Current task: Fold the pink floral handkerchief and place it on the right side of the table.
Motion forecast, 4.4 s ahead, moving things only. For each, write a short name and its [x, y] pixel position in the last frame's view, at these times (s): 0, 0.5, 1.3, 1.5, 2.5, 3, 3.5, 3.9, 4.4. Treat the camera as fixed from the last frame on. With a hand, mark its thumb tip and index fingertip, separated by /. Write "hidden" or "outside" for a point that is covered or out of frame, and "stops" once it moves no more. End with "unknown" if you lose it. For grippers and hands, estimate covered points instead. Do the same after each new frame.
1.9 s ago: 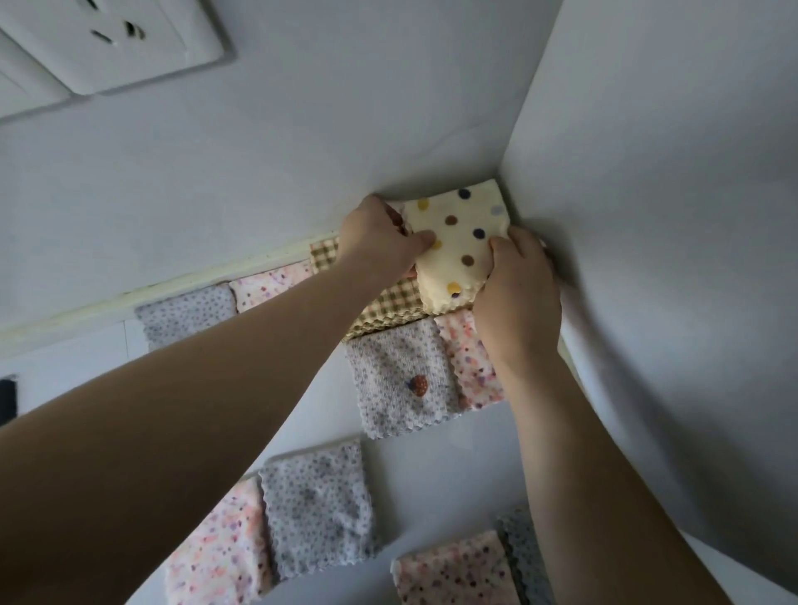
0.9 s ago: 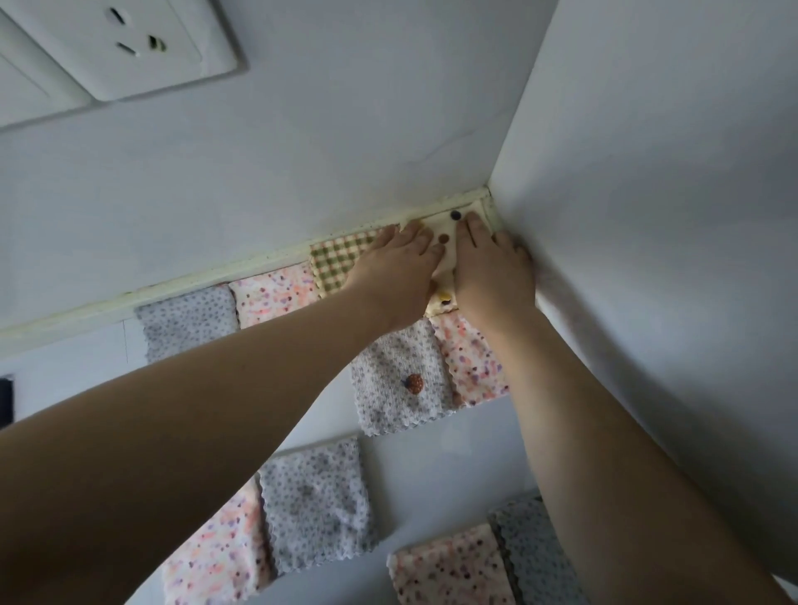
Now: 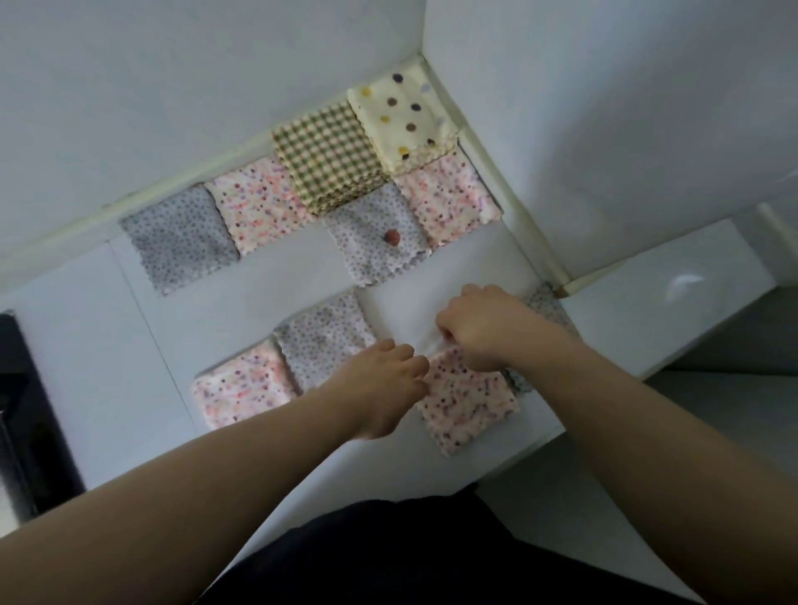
pink floral handkerchief: [464, 399] [440, 369] [259, 392] [259, 393] [263, 395] [327, 307] [430, 235] [430, 221] [465, 270]
left hand: [407, 392]/[430, 386] [425, 373]/[416, 335] [179, 374]/[197, 376] [177, 375]/[189, 377] [195, 382]/[205, 367] [289, 312]/[290, 300] [410, 232]/[411, 234] [422, 224]/[417, 224] [455, 266]/[451, 265]
right hand: [456, 341]/[447, 332] [439, 356]/[424, 342] [258, 369]/[262, 374] [255, 367]/[269, 373] [226, 373]/[244, 353] [316, 258]/[323, 234] [443, 200]/[447, 196] [458, 184]/[456, 169] [494, 232]/[499, 225]

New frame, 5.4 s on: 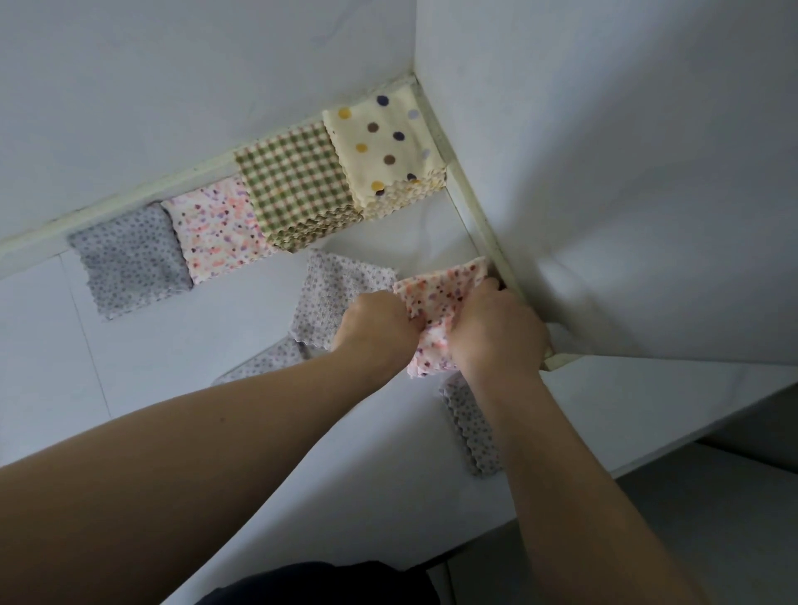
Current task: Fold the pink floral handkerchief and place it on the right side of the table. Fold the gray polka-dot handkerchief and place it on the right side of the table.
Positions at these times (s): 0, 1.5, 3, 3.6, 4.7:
pink floral handkerchief: [439, 314] [219, 303] [202, 224] stops
gray polka-dot handkerchief: [264, 363] [264, 363] [264, 363] [281, 409] [336, 315]
left hand: [413, 318]/[393, 341] [148, 255]/[180, 276] [174, 249]/[166, 195] [260, 389]/[273, 364] [304, 267]/[300, 281]
right hand: [475, 310]/[491, 284] [233, 232]/[248, 252] [242, 239]/[224, 223] [304, 353]/[321, 357] [367, 301]/[370, 304]

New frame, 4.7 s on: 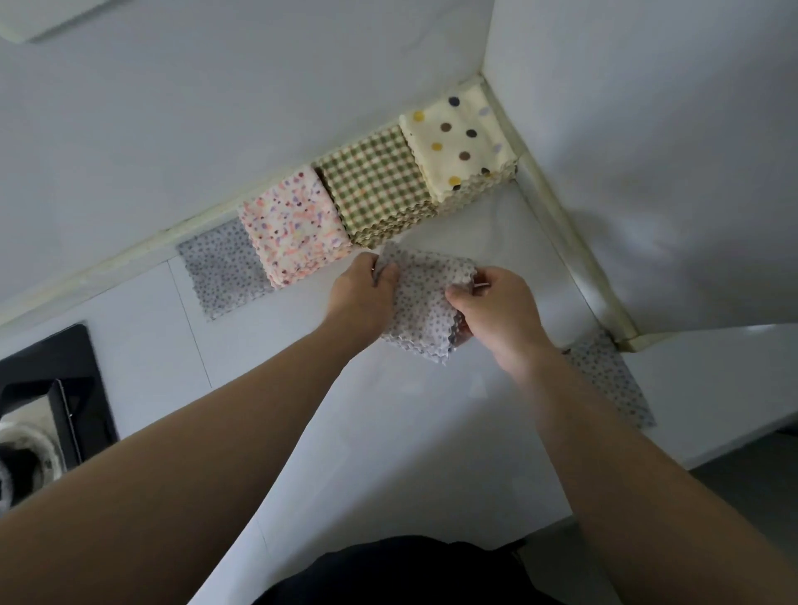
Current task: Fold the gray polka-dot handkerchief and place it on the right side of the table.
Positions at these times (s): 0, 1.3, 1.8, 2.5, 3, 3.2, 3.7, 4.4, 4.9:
gray polka-dot handkerchief: [424, 302] [435, 321] [452, 343] [535, 391] [564, 394] [561, 392] [620, 414] [591, 401] [587, 399]
left hand: [391, 259]/[386, 273] [413, 301]/[402, 279] [421, 348]/[426, 330] [523, 363]/[534, 332] [553, 400]/[544, 380] [553, 379]/[538, 348] [620, 348]/[599, 347] [570, 364]/[589, 374] [570, 379]/[594, 349]
right hand: [449, 288]/[453, 292] [457, 320]/[476, 312] [475, 347]/[491, 332] [595, 382]/[604, 390] [620, 371]/[632, 367] [611, 371]/[616, 364] [686, 407]/[664, 379] [645, 439]/[637, 417] [627, 407]/[656, 389]

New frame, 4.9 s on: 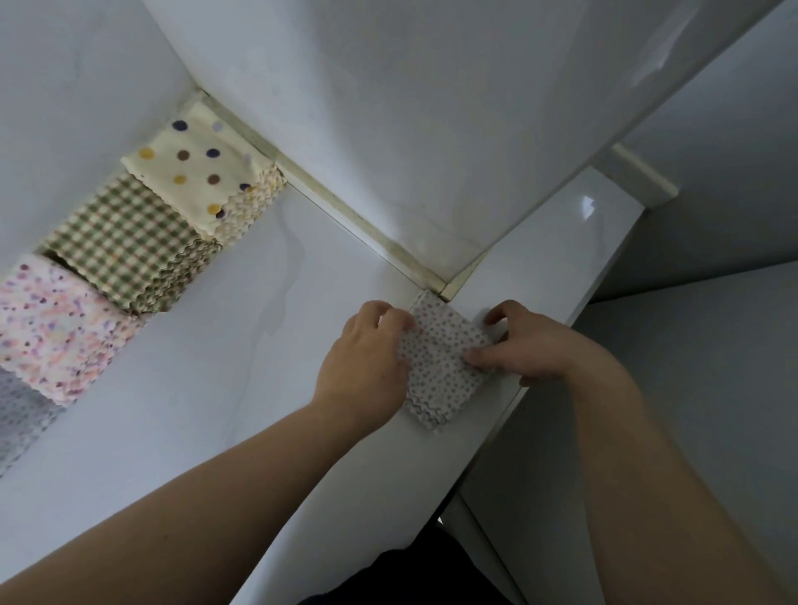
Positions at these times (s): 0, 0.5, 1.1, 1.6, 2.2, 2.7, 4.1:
gray polka-dot handkerchief: [440, 358] [423, 373] [223, 447] [24, 466] outside outside outside
left hand: [405, 353]/[414, 316] [397, 363]/[396, 310] [171, 386]/[171, 391] outside outside outside outside
right hand: [461, 354]/[485, 323] [431, 390]/[440, 363] [222, 438]/[235, 423] [30, 480]/[44, 457] outside outside/[23, 423] outside

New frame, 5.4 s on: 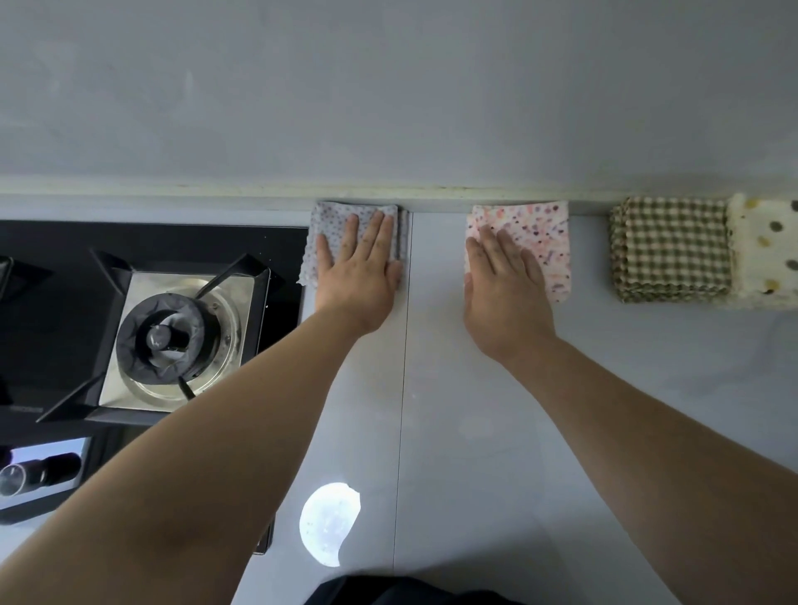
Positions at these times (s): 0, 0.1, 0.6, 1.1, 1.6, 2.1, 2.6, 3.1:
yellow polka-dot handkerchief: [766, 248] [766, 248] [766, 248] [766, 248] [766, 248] [766, 248] [766, 248] [738, 249]
pink floral handkerchief: [521, 250] [521, 250] [509, 251] [489, 250] [458, 242] [472, 240] stops
green checked handkerchief stack: [671, 248] [671, 248] [671, 248] [671, 248] [671, 248] [656, 243] [606, 239] [598, 239]
left hand: [392, 255]/[381, 215] [390, 255]/[380, 216] [461, 260]/[461, 216] [481, 276]/[494, 229] [512, 259]/[535, 206] [625, 264]/[648, 222] [608, 254]/[620, 211] [649, 283]/[648, 231]
right hand: [474, 274]/[477, 235] [472, 273]/[476, 236] [511, 277]/[519, 219] [514, 281]/[521, 233] [595, 250]/[585, 216] [640, 286]/[653, 248] [665, 257]/[674, 226] [701, 254]/[733, 227]

